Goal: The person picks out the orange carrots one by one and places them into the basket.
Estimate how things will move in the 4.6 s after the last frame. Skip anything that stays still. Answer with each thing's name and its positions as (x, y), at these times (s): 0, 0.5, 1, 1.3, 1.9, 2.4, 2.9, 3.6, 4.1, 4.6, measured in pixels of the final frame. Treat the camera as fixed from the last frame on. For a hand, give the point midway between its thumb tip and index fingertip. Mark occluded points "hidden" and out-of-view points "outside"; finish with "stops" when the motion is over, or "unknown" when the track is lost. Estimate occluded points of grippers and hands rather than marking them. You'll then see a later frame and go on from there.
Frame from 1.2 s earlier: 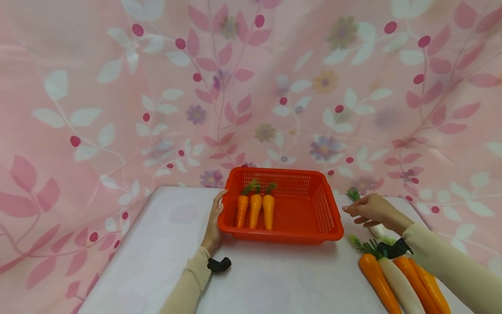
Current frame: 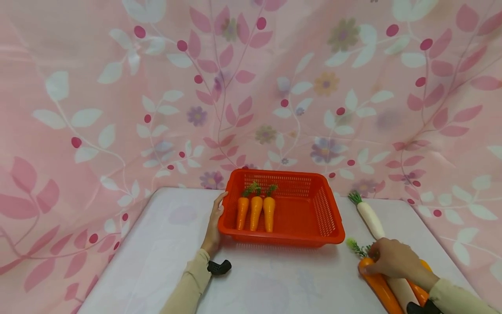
orange carrot: (379, 285) (376, 284) (373, 281) (373, 281) (367, 274) (359, 264) (362, 242) (362, 222) (349, 212) (332, 206)
right hand: (365, 265) (361, 265) (354, 260) (351, 261) (351, 253) (354, 240) (364, 221) (362, 202) (347, 192) (330, 188)

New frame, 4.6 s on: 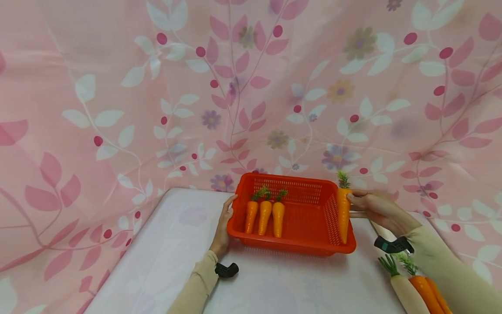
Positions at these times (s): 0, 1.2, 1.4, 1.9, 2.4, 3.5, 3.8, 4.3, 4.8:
orange carrot: (344, 214) (301, 211) (298, 213) (292, 219) stops
right hand: (342, 195) (303, 194) (299, 197) (291, 207) (290, 208) (287, 209) (288, 211) (296, 207) (321, 195)

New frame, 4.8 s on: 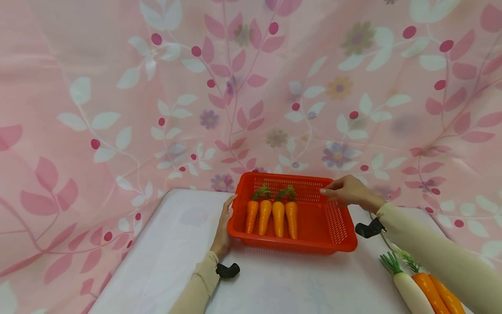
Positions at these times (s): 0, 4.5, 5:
dark orange carrot: (431, 294) (412, 263) (376, 235)
right hand: (321, 193) (405, 233) (371, 215)

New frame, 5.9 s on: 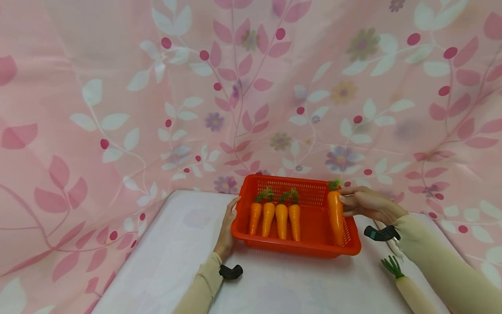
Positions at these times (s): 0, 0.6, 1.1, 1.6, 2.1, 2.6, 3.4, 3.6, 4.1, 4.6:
dark orange carrot: (336, 217) (321, 217) (313, 219) (308, 220) stops
right hand: (333, 197) (320, 198) (312, 203) (308, 204) (307, 207) (305, 207) (306, 208) (304, 210) (310, 208) (336, 198)

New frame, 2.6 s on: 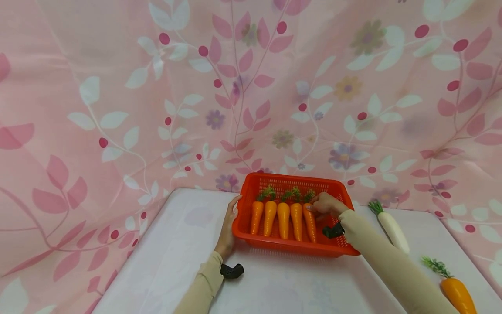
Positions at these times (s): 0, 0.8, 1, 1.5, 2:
right hand: (308, 206) (308, 207) (307, 209) (313, 207) (340, 197)

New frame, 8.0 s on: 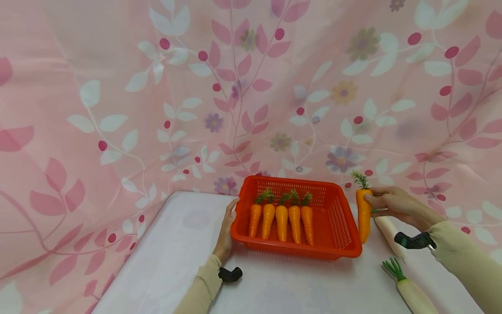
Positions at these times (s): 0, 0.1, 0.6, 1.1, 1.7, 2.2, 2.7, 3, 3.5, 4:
light orange carrot: (364, 214) (364, 212) (363, 205) (344, 206) (326, 214) (319, 217) (317, 222) (317, 223) (320, 226) (321, 226)
right hand: (362, 196) (362, 194) (363, 186) (343, 188) (326, 195) (320, 199) (316, 207) (316, 211) stops

